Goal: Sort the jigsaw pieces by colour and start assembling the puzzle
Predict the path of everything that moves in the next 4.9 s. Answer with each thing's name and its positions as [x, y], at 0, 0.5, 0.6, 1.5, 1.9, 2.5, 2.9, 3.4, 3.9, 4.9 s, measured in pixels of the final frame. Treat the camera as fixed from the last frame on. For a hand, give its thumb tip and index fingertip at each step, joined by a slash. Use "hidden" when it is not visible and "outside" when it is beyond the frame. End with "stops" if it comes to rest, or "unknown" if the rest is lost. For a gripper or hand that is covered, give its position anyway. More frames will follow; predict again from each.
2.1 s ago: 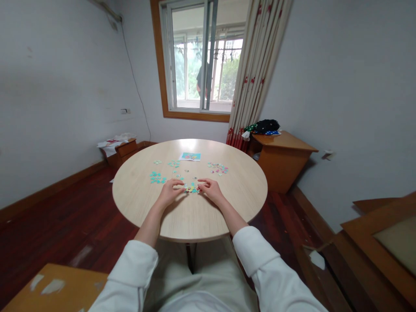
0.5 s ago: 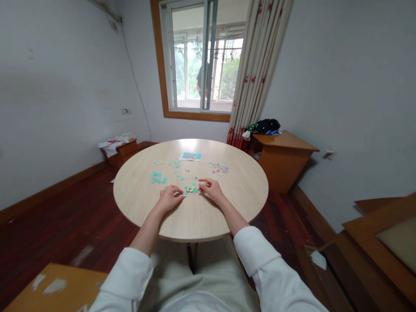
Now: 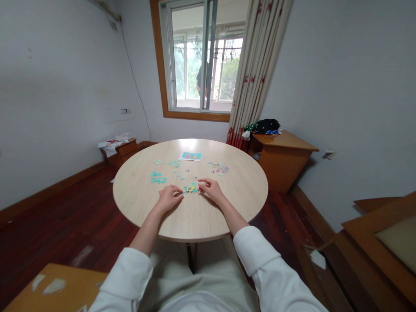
right hand: [198, 184]/[197, 181] [195, 193]/[192, 187] stops

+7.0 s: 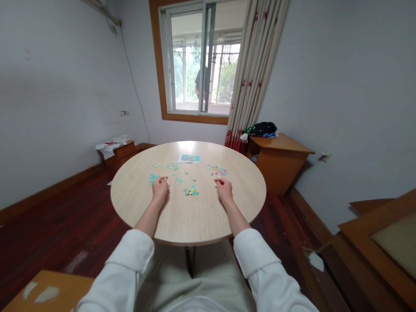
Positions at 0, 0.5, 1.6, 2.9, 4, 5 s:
dark patterned jigsaw piece: [194, 180] [194, 180] [201, 183] [200, 185] [202, 183] [207, 178]
left hand: [166, 178]/[168, 178] [157, 177]/[158, 177] [157, 177]/[159, 178] [157, 177]/[159, 177] [157, 177]/[159, 177] [164, 180]/[156, 182]
right hand: [217, 182]/[212, 181] [215, 184]/[210, 183] [203, 185]/[199, 184] [201, 185]/[204, 185] [203, 185]/[200, 183] [206, 179]/[206, 177]

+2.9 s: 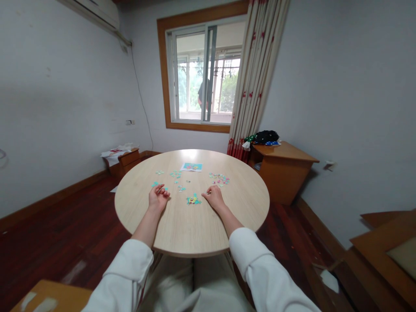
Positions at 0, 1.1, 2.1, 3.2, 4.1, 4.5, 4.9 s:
dark patterned jigsaw piece: [203, 194] [205, 191] [210, 187] [206, 191] [204, 193] stops
left hand: [161, 185]/[162, 185] [161, 185]/[162, 186] [167, 188]/[160, 190] [168, 188]/[159, 192] [165, 188]/[158, 195] [164, 188]/[160, 187] [165, 187]/[162, 185]
right hand: [203, 194]/[207, 194] [205, 193]/[202, 192] [209, 187]/[209, 185] [205, 190]/[205, 189] [202, 195]/[202, 189] [201, 196]/[201, 189] [200, 197]/[200, 192]

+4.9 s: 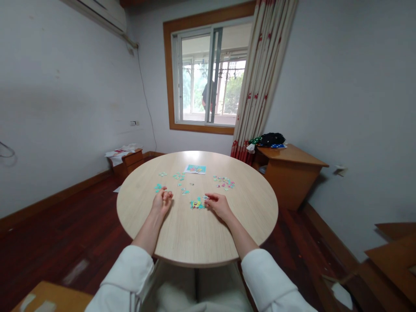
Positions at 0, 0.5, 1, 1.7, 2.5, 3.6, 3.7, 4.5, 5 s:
dark patterned jigsaw piece: [206, 198] [203, 199] [195, 207] [193, 210] [194, 210] [196, 213] [197, 213] [199, 211] [195, 210]
right hand: [204, 201]/[203, 195] [202, 202]/[201, 196] [195, 210]/[193, 205] [194, 214]/[191, 209] [195, 213]/[193, 208] [196, 216]/[198, 213] stops

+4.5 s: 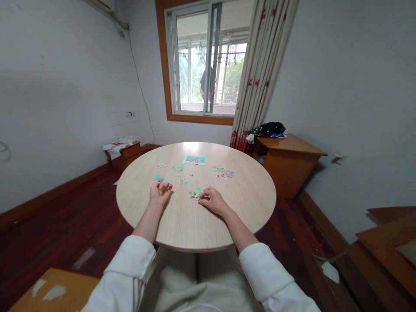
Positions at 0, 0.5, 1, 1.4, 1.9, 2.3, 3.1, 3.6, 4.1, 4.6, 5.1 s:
dark patterned jigsaw piece: [198, 200] [195, 200] [193, 199] [192, 200] stops
right hand: [199, 202]/[200, 200] [197, 203]/[197, 200] [195, 202]/[195, 200] [193, 202]/[193, 201] [193, 202]/[192, 200] [196, 200]/[191, 202] [197, 200]/[189, 200] [197, 199]/[189, 197] [197, 199]/[189, 195] [192, 202]/[190, 196] [193, 198]/[192, 192]

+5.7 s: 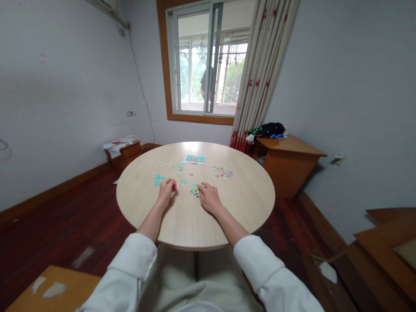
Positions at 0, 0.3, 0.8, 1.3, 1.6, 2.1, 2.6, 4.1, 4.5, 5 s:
left hand: [175, 183]/[173, 182] [177, 186]/[178, 185] [186, 185]/[181, 185] [185, 185]/[183, 184] [183, 186]/[184, 185] [179, 188]/[178, 188] [179, 188]/[177, 189] [176, 186]/[179, 185] [180, 187]/[182, 183] [180, 185]/[180, 184]
right hand: [201, 193]/[196, 187] [196, 194]/[194, 188] [199, 190]/[199, 184] [208, 183]/[206, 179] [208, 183]/[205, 179] [210, 183]/[206, 180] [211, 183]/[206, 180] [207, 191]/[204, 190] stops

